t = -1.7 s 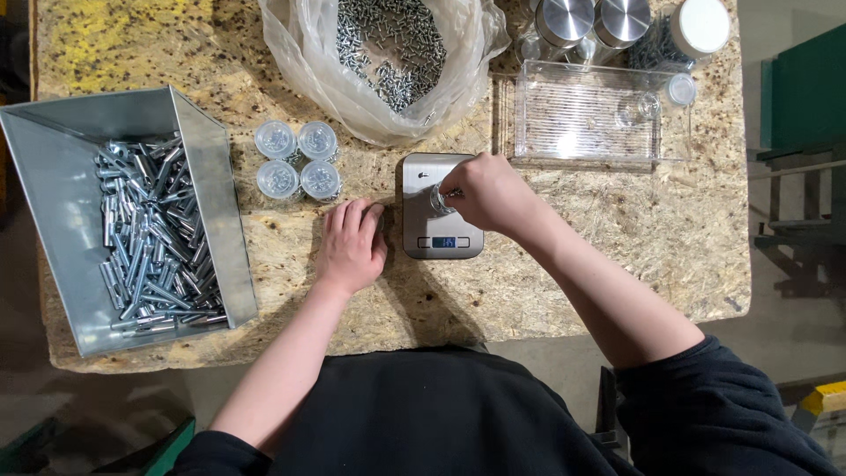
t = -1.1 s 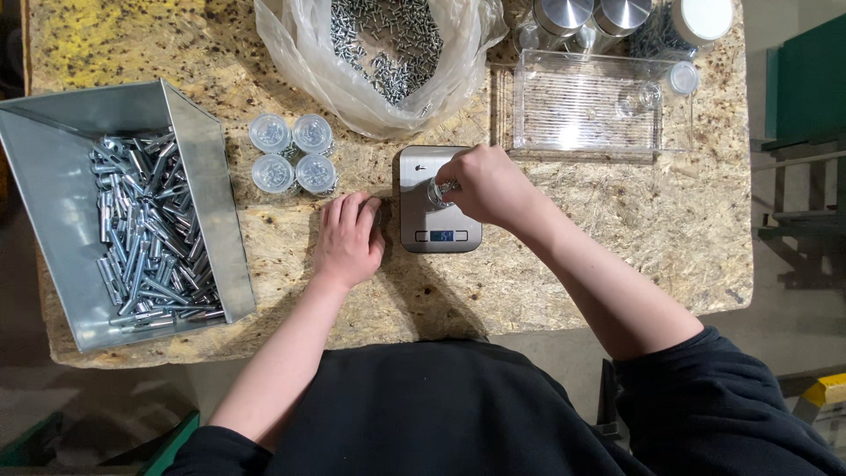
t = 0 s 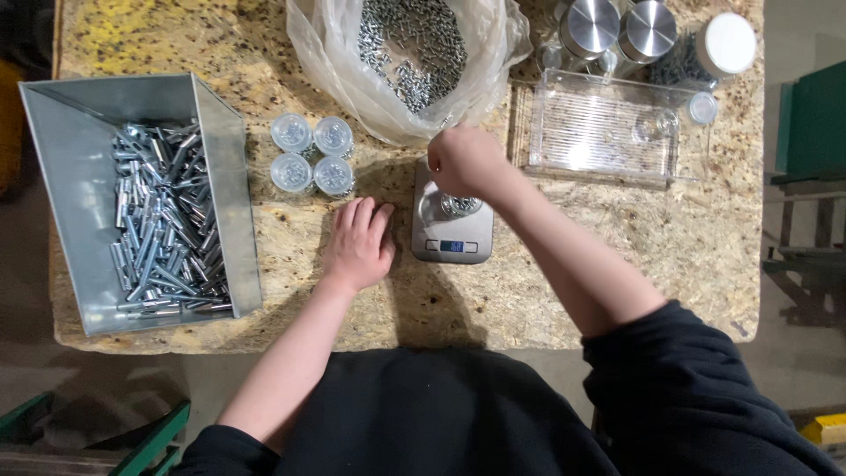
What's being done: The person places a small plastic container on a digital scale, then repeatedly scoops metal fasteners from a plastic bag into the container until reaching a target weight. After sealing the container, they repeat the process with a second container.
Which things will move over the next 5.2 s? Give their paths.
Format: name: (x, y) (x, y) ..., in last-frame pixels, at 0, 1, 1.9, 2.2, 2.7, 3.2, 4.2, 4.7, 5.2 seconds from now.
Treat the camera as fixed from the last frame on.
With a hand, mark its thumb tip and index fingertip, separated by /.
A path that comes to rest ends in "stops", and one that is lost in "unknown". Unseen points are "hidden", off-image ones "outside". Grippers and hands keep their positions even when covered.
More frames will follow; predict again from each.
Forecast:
right hand: (431, 177)/(429, 171) (448, 126)/(445, 124) (446, 121)/(447, 121) (461, 102)/(448, 122) (462, 110)/(458, 129) (462, 136)/(465, 135) (418, 114)/(418, 81) (432, 101)/(426, 104) (452, 63)/(430, 82)

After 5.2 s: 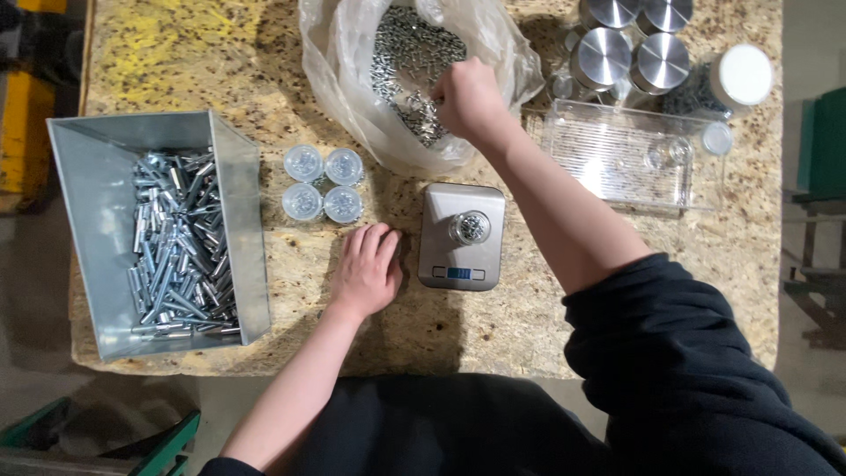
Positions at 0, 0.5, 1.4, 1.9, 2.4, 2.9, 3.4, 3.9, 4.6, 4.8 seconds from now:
left hand: (397, 265)/(398, 235) (396, 265)/(396, 236) (394, 265)/(397, 235) (395, 266)/(398, 235) (395, 265)/(399, 235) (396, 263)/(399, 235) (395, 265)/(398, 237) (394, 264)/(398, 237) (393, 265)/(396, 236) (376, 253)/(389, 236)
right hand: (463, 95)/(441, 113) (467, 119)/(447, 121) (478, 235)/(474, 237) (472, 240)/(471, 232) (472, 239)/(472, 234) (490, 199)/(483, 195) (489, 209)/(484, 203) (474, 233)/(477, 229) (446, 115)/(441, 130) (450, 105)/(443, 118)

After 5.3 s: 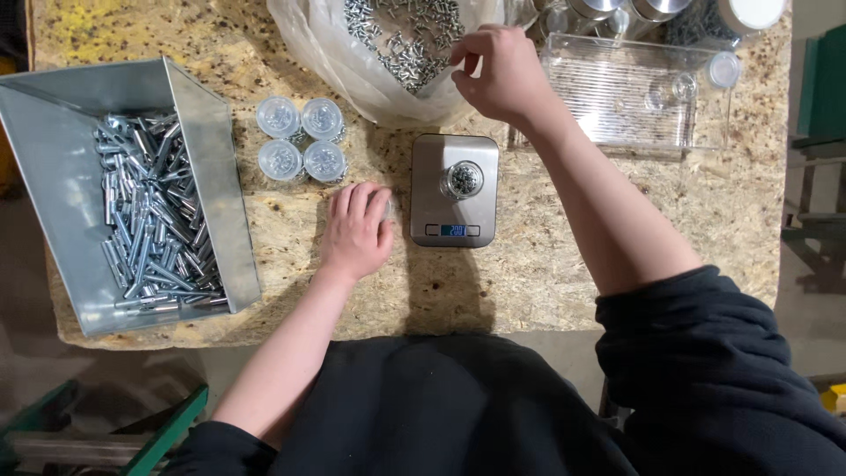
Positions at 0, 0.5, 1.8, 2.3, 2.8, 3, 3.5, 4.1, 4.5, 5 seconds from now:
left hand: (386, 222)/(386, 194) (365, 211)/(377, 193) (386, 222)/(389, 194) (385, 221)/(386, 194) (385, 221)/(387, 193) (386, 221)/(391, 193) (387, 221)/(392, 193) (387, 220)/(391, 192) (382, 212)/(370, 183) (368, 211)/(383, 194)
right hand: (460, 63)/(449, 65) (439, 52)/(398, 54) (480, 180)/(478, 179) (470, 183)/(476, 187) (487, 174)/(486, 174) (513, 182)/(509, 179) (536, 222)/(532, 219) (499, 130)/(510, 131) (424, 54)/(410, 69) (433, 57)/(427, 79)

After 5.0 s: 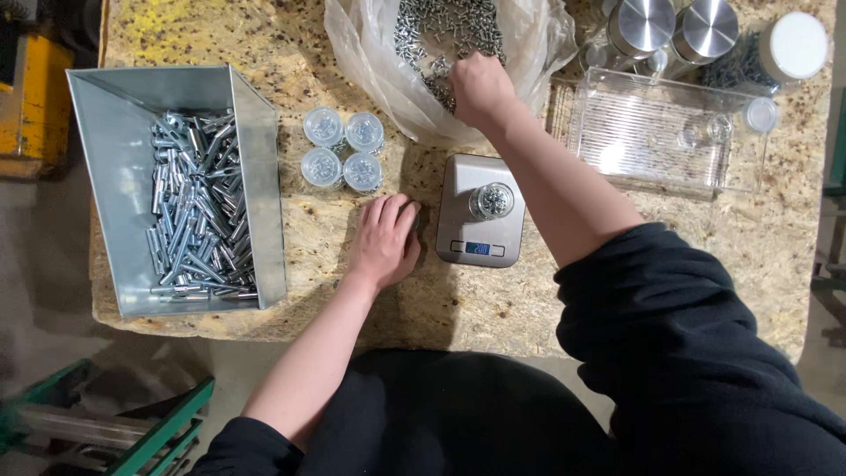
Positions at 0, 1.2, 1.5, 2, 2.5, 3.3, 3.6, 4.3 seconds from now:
small clear jar: (490, 202) (490, 202) (490, 202) (490, 202) (490, 202) (493, 202) (494, 204) (485, 253)
translucent round plastic lid: (417, 222) (417, 222) (417, 222) (417, 222) (417, 222) (405, 228) (404, 238) (503, 265)
left hand: (397, 224)/(412, 209) (413, 234)/(418, 207) (412, 236)/(418, 207) (413, 234)/(421, 208) (414, 231)/(420, 206) (417, 239)/(406, 205) (421, 252)/(398, 215) (520, 285)/(525, 258)
right hand: (474, 83)/(466, 103) (499, 199)/(502, 203) (504, 199)/(503, 204) (548, 221)/(546, 217) (534, 173)/(535, 168) (486, 231)/(508, 181) (479, 224)/(497, 189) (482, 286)/(486, 221)

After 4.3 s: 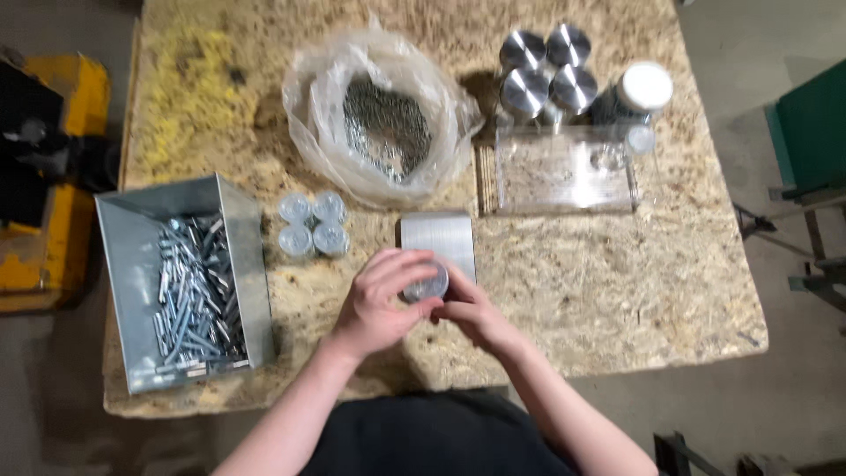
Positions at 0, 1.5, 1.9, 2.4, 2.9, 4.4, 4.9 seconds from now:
small clear jar: (427, 283) (368, 309) (333, 299) (301, 276) (300, 267) stops
translucent round plastic lid: (426, 280) (365, 302) (329, 292) (299, 270) stops
small clear jar: (623, 149) (623, 149) (623, 149) (623, 149) (629, 156) (431, 293) (430, 291)
translucent round plastic lid: (640, 139) (640, 139) (640, 139) (640, 139) (646, 145) hidden (419, 277)
left hand: (443, 295)/(441, 271) (336, 292)/(359, 302) (349, 297)/(324, 283) (319, 274)/(285, 269) (361, 305)/(355, 289) (430, 278)/(424, 277) (411, 270)/(416, 283)
right hand: (428, 310)/(423, 256) (374, 287)/(362, 288) (332, 289)/(342, 278) (488, 260)/(498, 232) (621, 165)/(666, 134) (415, 299)/(432, 297) (410, 307)/(419, 287)

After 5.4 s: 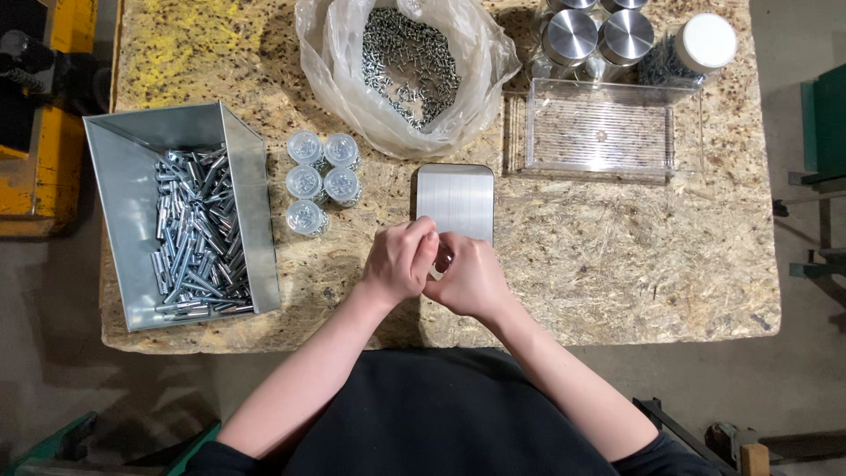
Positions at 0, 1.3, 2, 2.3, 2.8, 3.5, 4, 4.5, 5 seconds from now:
small clear jar: (442, 260) (466, 211) (463, 206) stops
left hand: (437, 240)/(432, 246) (387, 240)/(377, 212) (387, 234)/(382, 205) (385, 232)/(382, 205) (387, 232)/(378, 203) (382, 229)/(378, 199) (386, 235)/(378, 209) stops
right hand: (423, 272)/(439, 268) (450, 228)/(469, 196) (445, 229)/(464, 186) (486, 165)/(471, 124) (400, 64)/(382, 26) (396, 57)/(388, 58) (404, 65)/(398, 60) (408, 75)/(407, 66) (442, 108)/(441, 98)

